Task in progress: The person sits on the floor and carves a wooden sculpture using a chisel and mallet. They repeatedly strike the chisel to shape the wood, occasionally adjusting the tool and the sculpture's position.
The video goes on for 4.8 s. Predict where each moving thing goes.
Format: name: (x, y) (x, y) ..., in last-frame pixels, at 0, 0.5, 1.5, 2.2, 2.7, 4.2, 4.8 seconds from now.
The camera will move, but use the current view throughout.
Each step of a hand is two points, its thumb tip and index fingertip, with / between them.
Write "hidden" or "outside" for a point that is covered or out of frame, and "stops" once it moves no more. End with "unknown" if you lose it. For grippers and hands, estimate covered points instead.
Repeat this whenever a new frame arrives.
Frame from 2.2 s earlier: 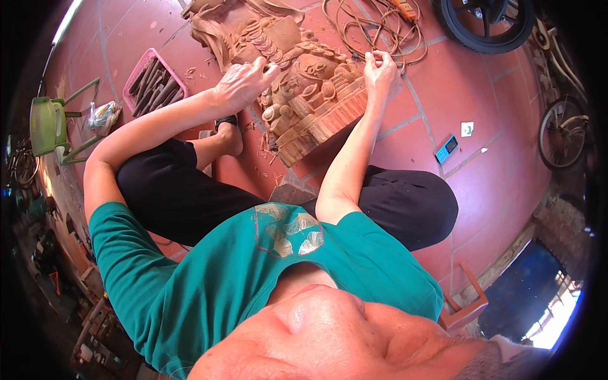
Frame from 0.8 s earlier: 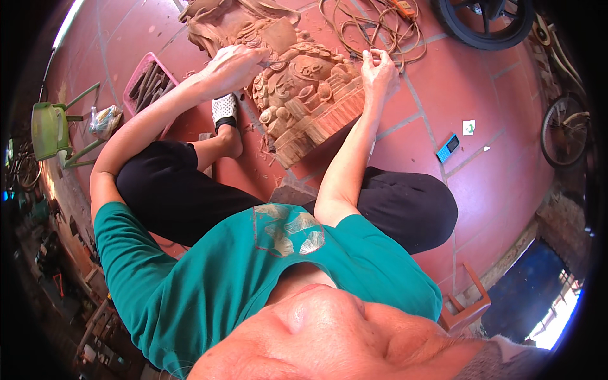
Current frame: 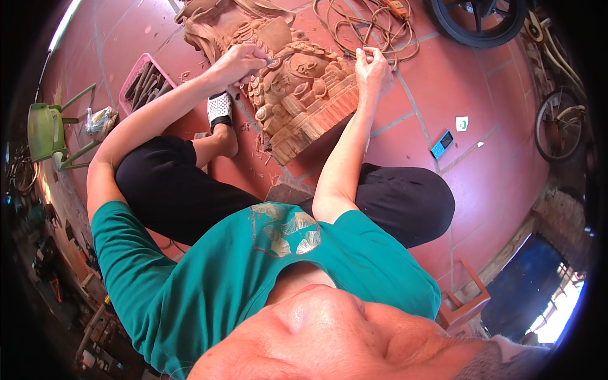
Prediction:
left hand: (263, 65)/(264, 60) (264, 65)/(265, 58) (267, 59)/(269, 53) (262, 62)/(263, 57) (254, 66)/(255, 60) (242, 69)/(246, 62) unknown
right hand: (358, 50)/(366, 51) (360, 51)/(368, 51) (361, 51)/(368, 51) outside (458, 120)/(460, 119) (434, 162)/(440, 154) (429, 122)/(430, 124)

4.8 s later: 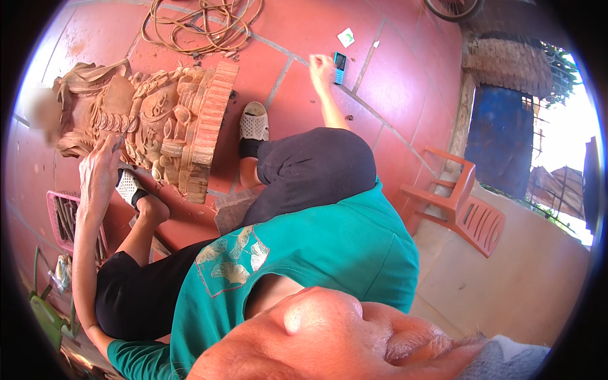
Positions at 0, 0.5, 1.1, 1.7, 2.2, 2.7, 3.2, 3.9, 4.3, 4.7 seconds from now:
right hand: (311, 57)/(314, 57) (195, 49)/(197, 42) (184, 73)/(186, 65) (184, 71)/(188, 62) (185, 71)/(191, 62) (187, 69)/(191, 60) (190, 67)/(195, 56) stops

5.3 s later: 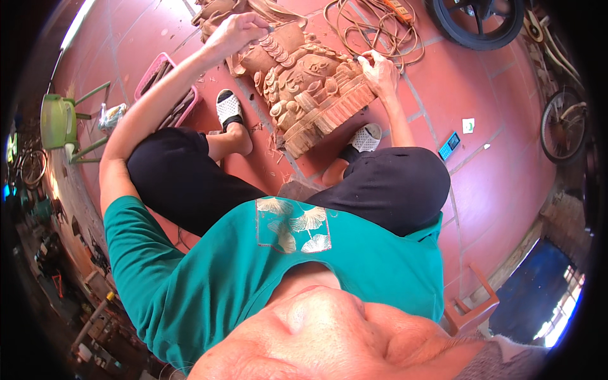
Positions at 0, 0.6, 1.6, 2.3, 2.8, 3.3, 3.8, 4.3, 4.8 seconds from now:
small metal carving blade: (269, 28) (247, 84) (262, 85) (264, 86) (266, 86) (265, 88) (269, 83) (256, 75) (269, 48)
left hand: (265, 31)/(266, 30) (244, 90)/(246, 79) (254, 98)/(260, 86) (258, 97)/(261, 87) (264, 91)/(268, 84) (263, 92)/(266, 85) (267, 90)/(268, 82) (258, 78)/(261, 76) (281, 52)/(272, 59)

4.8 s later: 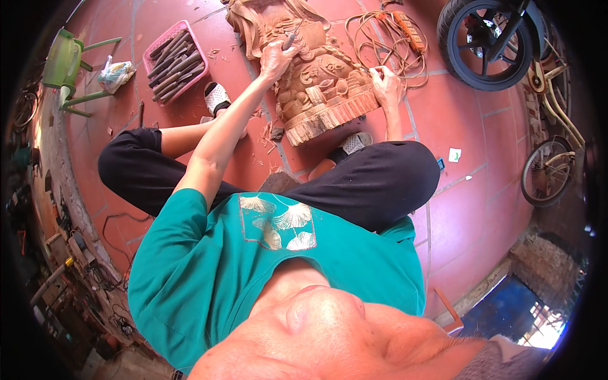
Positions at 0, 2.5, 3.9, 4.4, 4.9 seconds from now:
small metal carving blade: (289, 41) (273, 62) stops
left hand: (299, 47)/(288, 52) (267, 64)/(268, 60) (267, 65)/(265, 64) (268, 62)/(267, 58) (268, 64)/(269, 60)

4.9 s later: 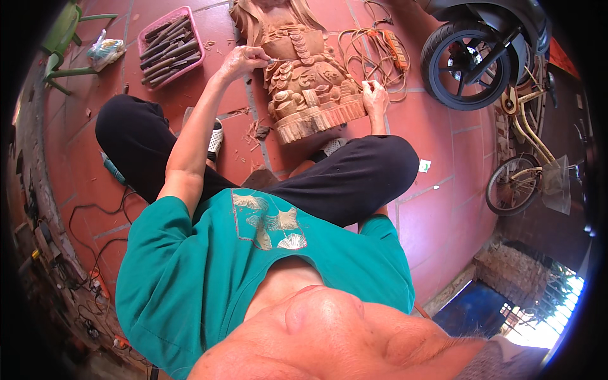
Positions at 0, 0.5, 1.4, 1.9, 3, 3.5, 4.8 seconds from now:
small metal carving blade: (274, 61) (275, 67) (269, 46) (276, 51) (278, 61) (272, 62) (261, 70)
left hand: (267, 63)/(268, 59) (269, 65)/(272, 66) (268, 51)/(266, 46) (278, 56)/(274, 50) (278, 66)/(275, 60) (268, 68)/(267, 64) (257, 71)/(255, 70)

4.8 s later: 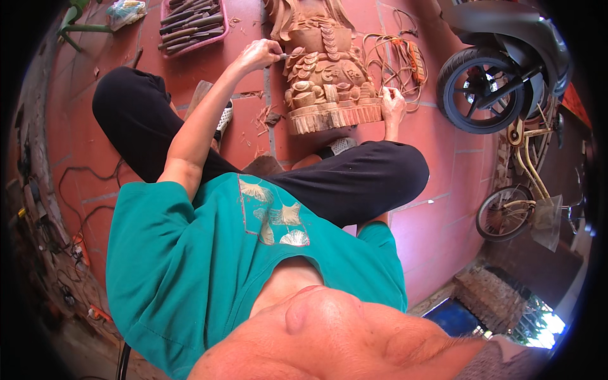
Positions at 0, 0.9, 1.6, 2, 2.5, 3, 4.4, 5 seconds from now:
small metal carving blade: (284, 56) (281, 68) (282, 69) (280, 67) (280, 76) (281, 79) (288, 85) (285, 73)
left hand: (280, 57)/(277, 55) (276, 70)/(272, 66) (275, 71)/(270, 69) (266, 69)/(266, 66) (271, 77)/(265, 74) (274, 78)/(268, 78) (284, 88)/(278, 90) (279, 75)/(272, 78)

